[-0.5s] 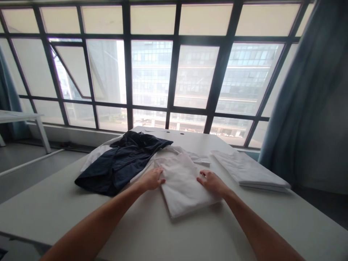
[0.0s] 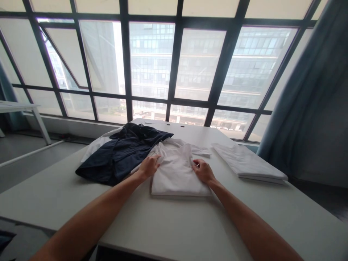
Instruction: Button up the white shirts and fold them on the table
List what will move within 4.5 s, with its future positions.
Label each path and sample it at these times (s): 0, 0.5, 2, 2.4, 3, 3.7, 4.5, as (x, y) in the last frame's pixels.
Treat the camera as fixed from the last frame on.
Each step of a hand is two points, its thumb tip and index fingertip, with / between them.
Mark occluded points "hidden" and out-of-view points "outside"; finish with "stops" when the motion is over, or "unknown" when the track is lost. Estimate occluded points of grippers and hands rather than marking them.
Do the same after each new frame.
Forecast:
white button-up shirt: (177, 171) (191, 180) (172, 198) (171, 195) (175, 205) (172, 207) (176, 212)
left hand: (160, 163)/(161, 156) (151, 147)/(159, 149) (169, 174)/(165, 175) (83, 127)/(97, 132) (165, 188)/(162, 184) (167, 163)/(169, 166) (183, 191)/(180, 187)

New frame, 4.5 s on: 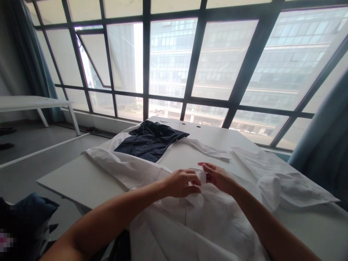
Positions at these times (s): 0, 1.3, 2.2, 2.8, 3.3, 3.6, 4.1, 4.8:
white button-up shirt: (195, 214) (191, 210) (195, 215) (195, 210) (195, 215) (197, 216) (194, 214) (188, 206)
left hand: (204, 194)/(201, 190) (170, 157)/(168, 158) (186, 188)/(189, 178) (192, 180)/(189, 179) (193, 180)/(190, 181) (192, 179)/(190, 182) (190, 181)/(190, 184) (185, 167)/(183, 167)
right hand: (202, 165)/(197, 166) (213, 169)/(214, 167) (189, 188)/(194, 191) (194, 177)/(196, 184) (197, 179)/(197, 184) (194, 182)/(196, 186) (197, 182)/(197, 185) (187, 190)/(192, 196)

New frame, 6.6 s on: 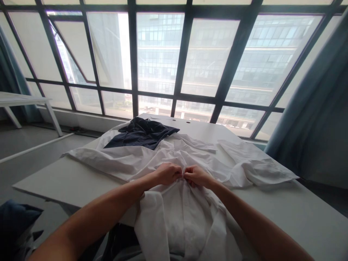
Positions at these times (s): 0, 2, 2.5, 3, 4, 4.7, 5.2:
white button-up shirt: (182, 197) (136, 130) (141, 136) (139, 138) (133, 142) stops
white button-up shirt: (253, 157) (253, 157) (253, 157) (253, 157) (244, 152) (200, 170) (193, 167)
right hand: (184, 177)/(185, 179) (193, 147)/(195, 149) (195, 143)/(197, 138) (208, 147)/(210, 145) (242, 137)/(242, 140) unknown

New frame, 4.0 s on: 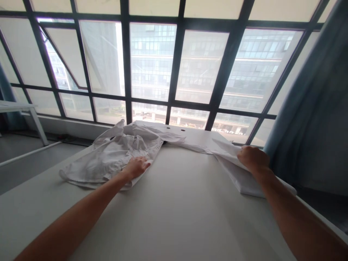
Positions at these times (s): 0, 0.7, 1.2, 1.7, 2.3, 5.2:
white button-up shirt: (244, 168) (195, 193) (187, 187) (179, 181) (192, 183) (172, 224)

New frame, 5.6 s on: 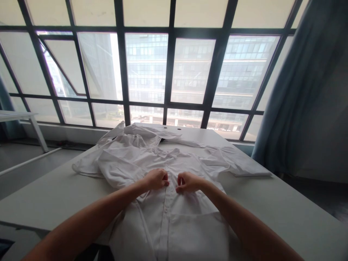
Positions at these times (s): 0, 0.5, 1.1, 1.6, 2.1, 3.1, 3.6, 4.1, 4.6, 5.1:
white button-up shirt: (170, 199) (178, 197) (177, 198) (177, 198) (177, 199) (175, 196) (175, 196) (174, 194) (175, 199) (174, 197)
left hand: (168, 182)/(167, 181) (172, 177)/(172, 178) (171, 182)/(171, 178) (172, 177)/(175, 177) (169, 177)/(173, 178) (170, 173)/(172, 173) (177, 180)/(175, 183) (172, 177)/(175, 180) (160, 184)/(157, 187) (167, 184)/(168, 181)
right hand: (178, 190)/(180, 186) (174, 178)/(177, 178) (175, 176)/(175, 180) (172, 175)/(175, 180) (176, 177)/(175, 180) (172, 186)/(178, 192) (176, 175)/(176, 179) (178, 178)/(177, 182) (195, 193)/(200, 195) (174, 177)/(181, 183)

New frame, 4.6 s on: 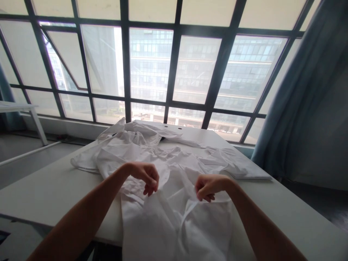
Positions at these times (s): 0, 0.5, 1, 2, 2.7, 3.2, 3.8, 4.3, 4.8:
white button-up shirt: (174, 199) (173, 198) (173, 202) (172, 204) (177, 199) (178, 202) (175, 207) (174, 202) (174, 203)
left hand: (160, 184)/(156, 187) (166, 184)/(167, 180) (169, 185)/(169, 187) (170, 173)/(170, 174) (148, 165)/(146, 158) (168, 188)/(172, 191) (165, 173)/(162, 173) (158, 160)/(156, 159) (169, 166)/(164, 169)
right hand: (195, 195)/(200, 197) (173, 177)/(180, 184) (174, 175)/(175, 178) (177, 174)/(177, 177) (213, 166)/(212, 162) (190, 160)/(189, 161) (185, 185)/(178, 176) (193, 164)/(191, 165) (183, 162)/(187, 168)

